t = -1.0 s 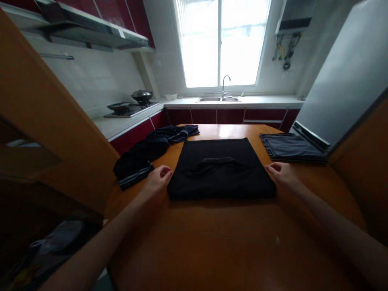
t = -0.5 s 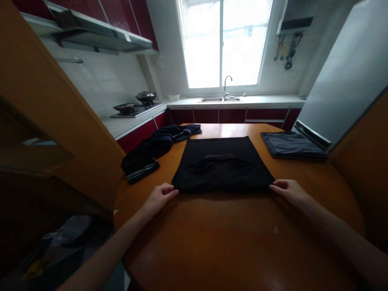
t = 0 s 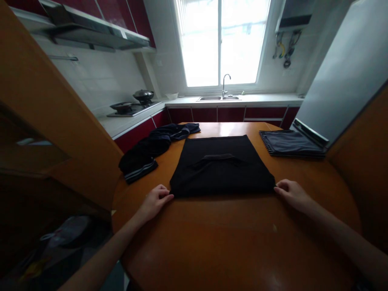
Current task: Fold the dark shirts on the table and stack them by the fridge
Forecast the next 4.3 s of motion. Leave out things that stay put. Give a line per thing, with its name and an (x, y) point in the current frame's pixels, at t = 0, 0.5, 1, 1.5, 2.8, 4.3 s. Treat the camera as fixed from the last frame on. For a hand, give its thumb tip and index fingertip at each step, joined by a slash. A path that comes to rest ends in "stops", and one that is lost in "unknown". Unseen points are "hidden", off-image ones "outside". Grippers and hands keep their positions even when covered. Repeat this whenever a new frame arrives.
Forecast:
black shirt: (219, 165) (220, 163) (220, 163) (220, 164) (219, 164) (222, 197)
left hand: (174, 194)/(168, 202) (218, 190)/(220, 175) (222, 187)/(226, 179) (220, 176)/(216, 164) (189, 194)/(194, 179) (150, 251)/(169, 241)
right hand: (273, 187)/(276, 190) (224, 188)/(223, 173) (220, 182)/(222, 169) (235, 172)/(238, 162) (264, 175)/(262, 166) (300, 247)/(282, 237)

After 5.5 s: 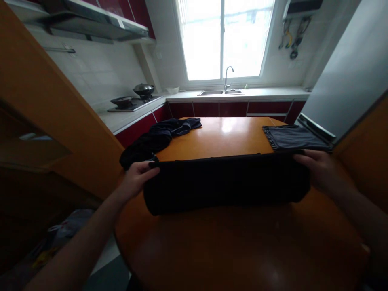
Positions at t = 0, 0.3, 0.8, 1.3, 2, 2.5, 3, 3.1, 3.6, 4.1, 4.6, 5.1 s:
left hand: (161, 170)/(161, 173) (184, 163)/(180, 166) (183, 162)/(179, 166) (222, 169)/(224, 158) (186, 165)/(181, 157) (218, 184)/(219, 171) (183, 192)/(180, 176) (185, 186)/(181, 172) (221, 167)/(222, 157) stops
right hand: (290, 157)/(289, 160) (256, 154)/(257, 157) (255, 153)/(257, 158) (220, 164)/(218, 154) (251, 157)/(255, 150) (219, 184)/(219, 170) (255, 180)/(255, 167) (254, 174)/(256, 162) (222, 167)/(220, 157) (222, 165)/(218, 155) (240, 160)/(242, 151) (257, 153)/(259, 146)

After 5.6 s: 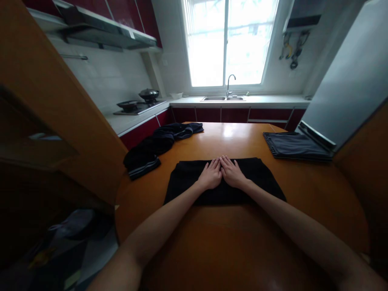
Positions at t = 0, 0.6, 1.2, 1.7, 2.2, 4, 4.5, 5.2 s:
black shirt: (223, 182) (223, 182) (221, 181) (223, 181) (223, 180) (218, 179) (197, 183) (194, 180)
left hand: (222, 171)/(222, 161) (186, 169)/(184, 161) (228, 173)/(225, 162) (228, 172)/(225, 162) unknown
right hand: (223, 170)/(220, 159) (221, 170)/(221, 161) (233, 168)/(233, 158) (261, 161)/(264, 159) (257, 165)/(266, 168) unknown

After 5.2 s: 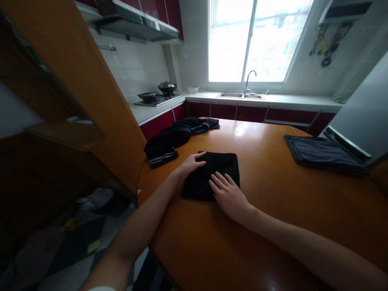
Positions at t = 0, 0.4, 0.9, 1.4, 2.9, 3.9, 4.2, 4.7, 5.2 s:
left hand: (208, 163)/(207, 152) (201, 166)/(202, 154) (201, 166)/(203, 154) (199, 166)/(202, 154) (232, 203)/(239, 188) (230, 163)/(230, 156) (230, 164)/(229, 154) (233, 168)/(235, 158) (198, 144)/(201, 143)
right hand: (214, 195)/(208, 183) (207, 194)/(202, 186) (220, 162)/(219, 154) (221, 160)/(221, 153) (228, 157)/(224, 156) (230, 156)/(228, 153) (233, 151)/(230, 149) (236, 153)/(232, 148) (230, 164)/(226, 157)

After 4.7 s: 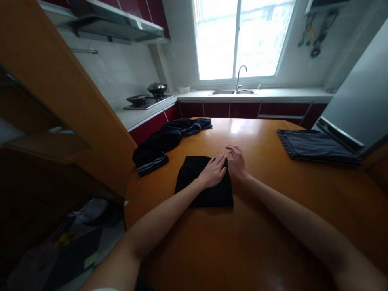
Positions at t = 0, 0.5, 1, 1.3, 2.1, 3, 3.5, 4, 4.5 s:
black shirt: (205, 182) (203, 182) (204, 179) (203, 182) (203, 182) (208, 180) (271, 179) (326, 136) (316, 142)
left hand: (226, 169)/(228, 158) (188, 147)/(192, 145) (202, 172)/(206, 163) (186, 158)/(186, 153) (180, 164)/(182, 167) (192, 172)/(188, 158) (251, 171)/(242, 155) (298, 130)/(297, 118) (294, 139)/(289, 126)
right hand: (228, 153)/(224, 148) (222, 166)/(218, 158) (201, 216)/(196, 191) (203, 245)/(197, 226) (226, 174)/(228, 169) (227, 177)/(228, 163) (292, 173)/(288, 158) (349, 126)/(346, 115) (330, 137)/(331, 132)

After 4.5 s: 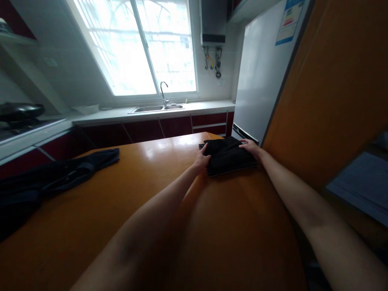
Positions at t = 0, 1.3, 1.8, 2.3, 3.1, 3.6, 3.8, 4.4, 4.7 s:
left hand: (212, 156)/(207, 143) (216, 145)/(209, 142) (223, 155)/(221, 148) (174, 167)/(176, 161) (124, 253)/(131, 227) (124, 261)/(133, 233) (125, 262)/(134, 234) (122, 263)/(133, 235) (106, 242)/(115, 225)
right hand: (237, 146)/(238, 141) (235, 135)/(238, 134) (236, 144)/(236, 141) unknown

